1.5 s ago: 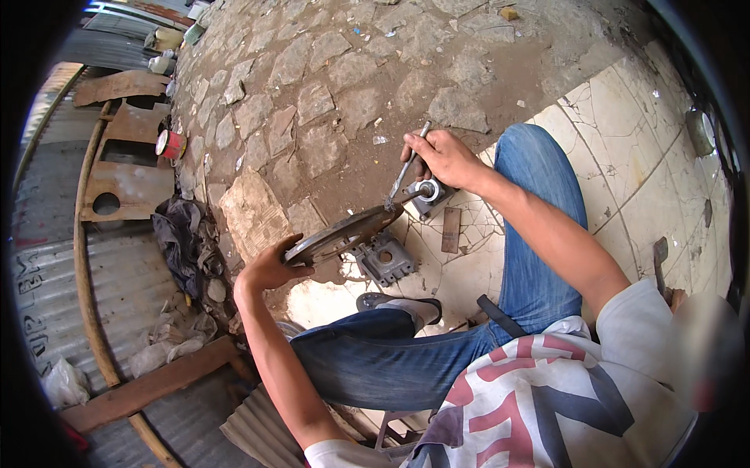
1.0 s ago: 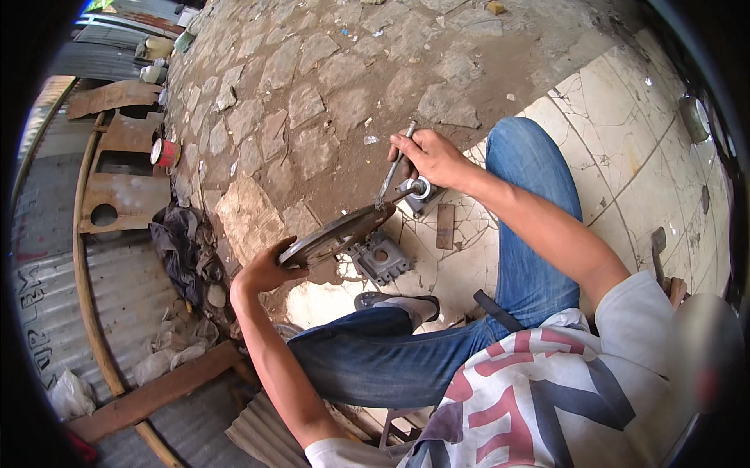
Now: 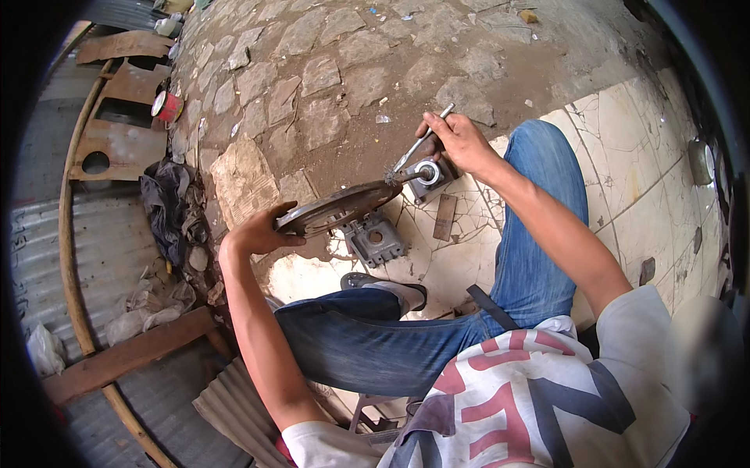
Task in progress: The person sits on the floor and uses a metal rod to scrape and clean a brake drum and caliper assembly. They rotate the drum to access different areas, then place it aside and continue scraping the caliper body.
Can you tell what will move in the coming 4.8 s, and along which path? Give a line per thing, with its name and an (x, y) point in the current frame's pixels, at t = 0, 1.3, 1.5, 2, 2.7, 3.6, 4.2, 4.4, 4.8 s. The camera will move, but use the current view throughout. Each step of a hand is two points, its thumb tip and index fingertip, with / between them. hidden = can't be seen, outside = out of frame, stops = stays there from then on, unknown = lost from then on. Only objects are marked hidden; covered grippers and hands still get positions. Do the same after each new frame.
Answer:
round rusty metal disc: (337, 208) (329, 212) (336, 211) (342, 202) (359, 200) (344, 208) (331, 213) (334, 213) (337, 210)
thin silver scraping rod: (421, 140) (436, 156) (436, 153) (434, 150) (419, 159) (435, 150) stops
left hand: (300, 245)/(293, 206) (300, 236)/(286, 222) (301, 240)/(288, 203) (336, 222)/(338, 188) (342, 219)/(336, 194) (330, 228)/(329, 168) (336, 213)/(329, 169) (340, 198)/(332, 173) (327, 174)/(331, 174)
right hand: (424, 116)/(419, 138) (432, 144)/(421, 156) (431, 142)/(421, 153) (426, 142)/(416, 155) (411, 158)/(405, 161) (424, 146)/(416, 157) (433, 132)/(422, 143) (434, 129)/(423, 143) (430, 138)/(424, 152)

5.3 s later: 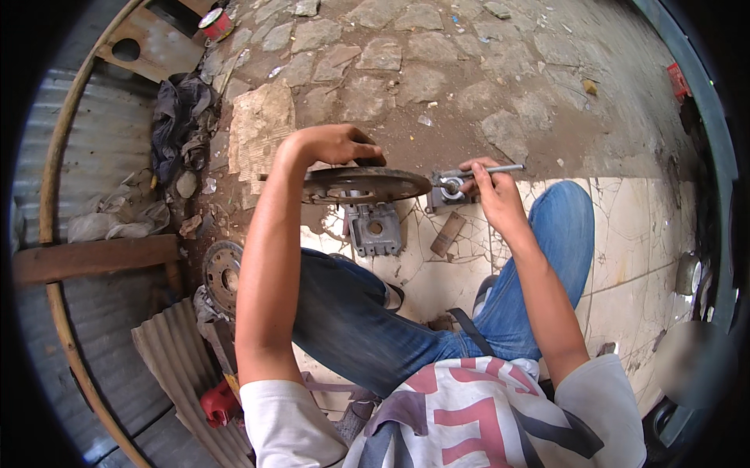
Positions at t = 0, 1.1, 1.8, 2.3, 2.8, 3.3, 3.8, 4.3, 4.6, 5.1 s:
round rusty metal disc: (359, 185) (365, 184) (379, 184) stops
thin silver scraping rod: (478, 172) (472, 171) (461, 156) (466, 157) (465, 162) (466, 165) (470, 163) (473, 163) (474, 164) (471, 178)
left hand: (383, 154)/(375, 158) (368, 171)/(372, 167) (376, 192)/(382, 160) (376, 190)/(376, 169) (380, 191)/(377, 173) (372, 198)/(377, 175) (370, 194)/(376, 172) (373, 195)/(374, 168) (370, 196)/(373, 170) (377, 197)/(378, 170)
right hand: (476, 164)/(463, 170) (469, 165)/(456, 169) (458, 150)/(447, 155) (466, 145)/(449, 157) (462, 155)/(448, 163) (449, 164)/(441, 165) (456, 159)/(445, 165) (460, 157)/(444, 164) (458, 158)/(444, 164) (449, 172)/(440, 171)

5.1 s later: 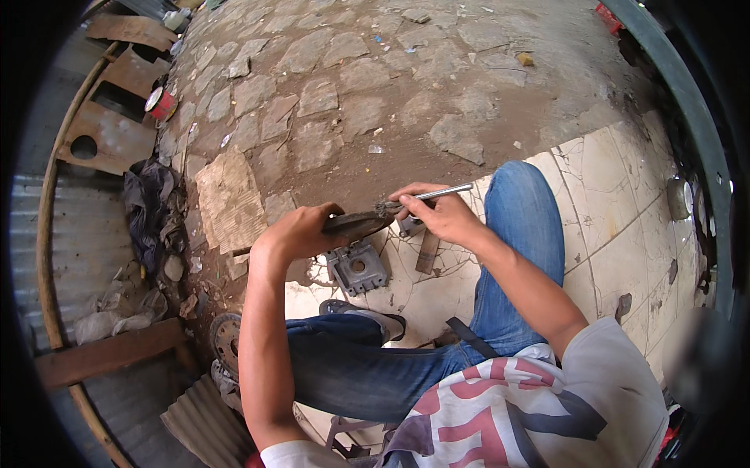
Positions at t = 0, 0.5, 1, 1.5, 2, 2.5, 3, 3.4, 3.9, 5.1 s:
round rusty metal disc: (343, 228) (331, 232) (317, 239) (320, 238) stops
thin silver scraping rod: (425, 197) (430, 184) (422, 192) (423, 191) (419, 194) (413, 205) (412, 211) stops
left hand: (343, 241)/(338, 215) (313, 249)/(306, 213) (252, 218)/(251, 219) (249, 246)/(250, 236) (243, 242)/(237, 233) (251, 244)/(250, 236) (252, 227)/(250, 222) (255, 226)/(252, 227) (253, 240)/(253, 240) (248, 243)/(254, 240)
right hand: (402, 199)/(394, 199) (409, 187)/(405, 194) (410, 195)/(411, 196) (407, 195)/(407, 195) (405, 198)/(405, 198) (400, 209)/(394, 206) (399, 214)/(389, 203) stops

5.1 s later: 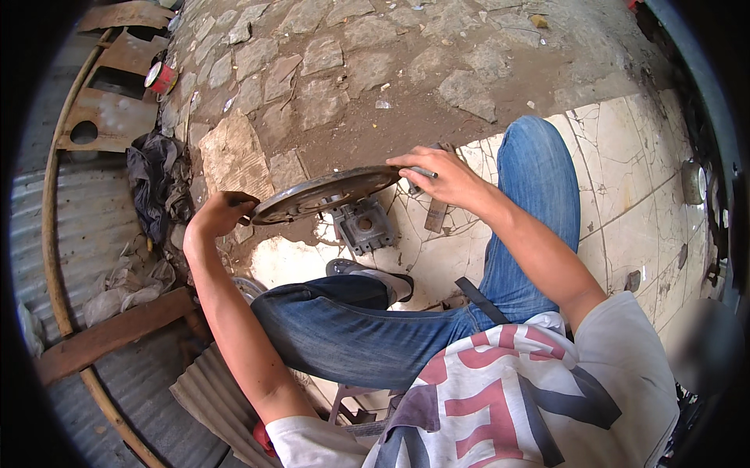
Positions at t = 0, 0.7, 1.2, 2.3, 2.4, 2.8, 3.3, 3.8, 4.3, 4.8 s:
thin silver scraping rod: (418, 171) (417, 163) (433, 138) (435, 139) (434, 141) (435, 138) (434, 138) (434, 139) (433, 132) (432, 133)
left hand: (250, 206)/(255, 203) (253, 202)/(256, 198) (252, 200)/(256, 193) (236, 190)/(234, 174) (238, 184)/(235, 174) (253, 190)/(252, 179) (256, 189)/(253, 178) (256, 189)/(253, 178) (346, 165)/(343, 141) (381, 173)/(375, 156)
right hand: (406, 175)/(392, 162) (408, 167)/(397, 155) (410, 140)/(401, 144) (412, 143)/(405, 150) (413, 143)/(403, 152) (412, 139)/(403, 150) (411, 141)/(402, 152) (411, 142)/(402, 151) (425, 119)/(405, 141) (427, 119)/(406, 142)

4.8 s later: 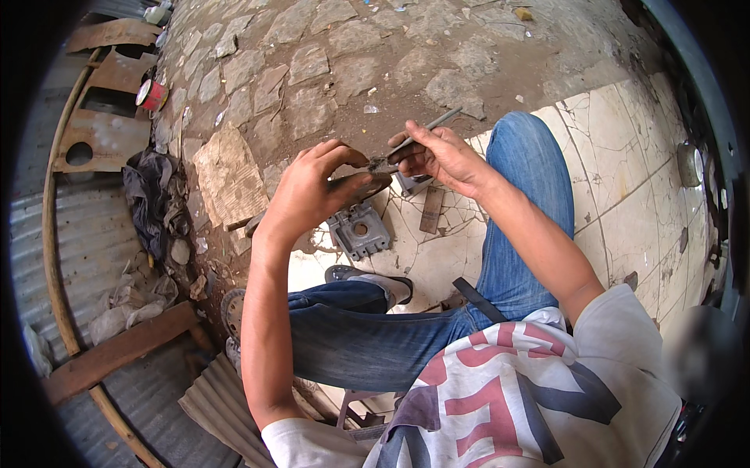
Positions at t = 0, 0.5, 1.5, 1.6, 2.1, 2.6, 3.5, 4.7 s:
left hand: (368, 180)/(361, 164) (352, 171)/(350, 160) (359, 173)/(350, 158) (359, 173)/(349, 159) (373, 174)/(359, 139) (362, 168)/(355, 145) (351, 161)/(352, 136) (342, 153)/(339, 145)
right hand: (411, 122)/(392, 146) (412, 121)/(382, 140) (410, 125)/(386, 145) (409, 125)/(385, 145) (396, 145)/(380, 145) (390, 152)/(377, 148) (399, 139)/(389, 134) (394, 149)/(384, 138)

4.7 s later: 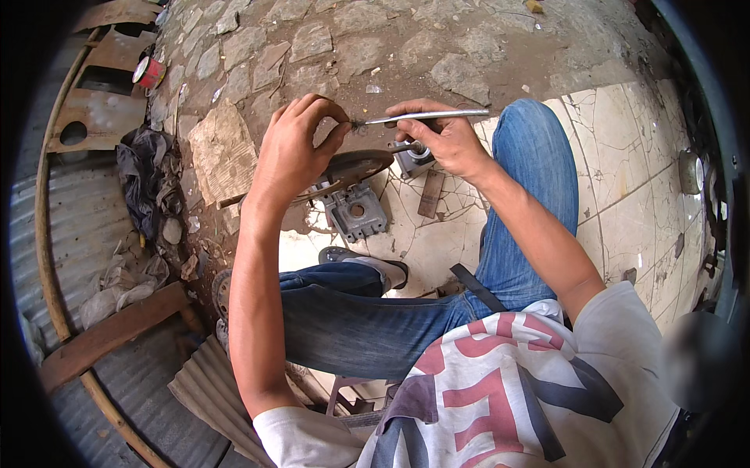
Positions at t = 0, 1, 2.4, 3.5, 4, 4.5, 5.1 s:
round rusty metal disc: (332, 177) (332, 177) (329, 174) (289, 217) (261, 253) (255, 247) (258, 227)
thin silver scraping rod: (423, 117) (421, 115) (419, 118) (422, 129) stops
left hand: (345, 128)/(342, 119) (259, 143)/(258, 133) (316, 179)/(309, 165) (248, 238)/(244, 226) (235, 268)/(234, 258) (231, 247)/(227, 246) (232, 228)/(229, 230)
right hand: (400, 126)/(390, 115) (402, 122)/(393, 123) (401, 128)/(394, 131) stops

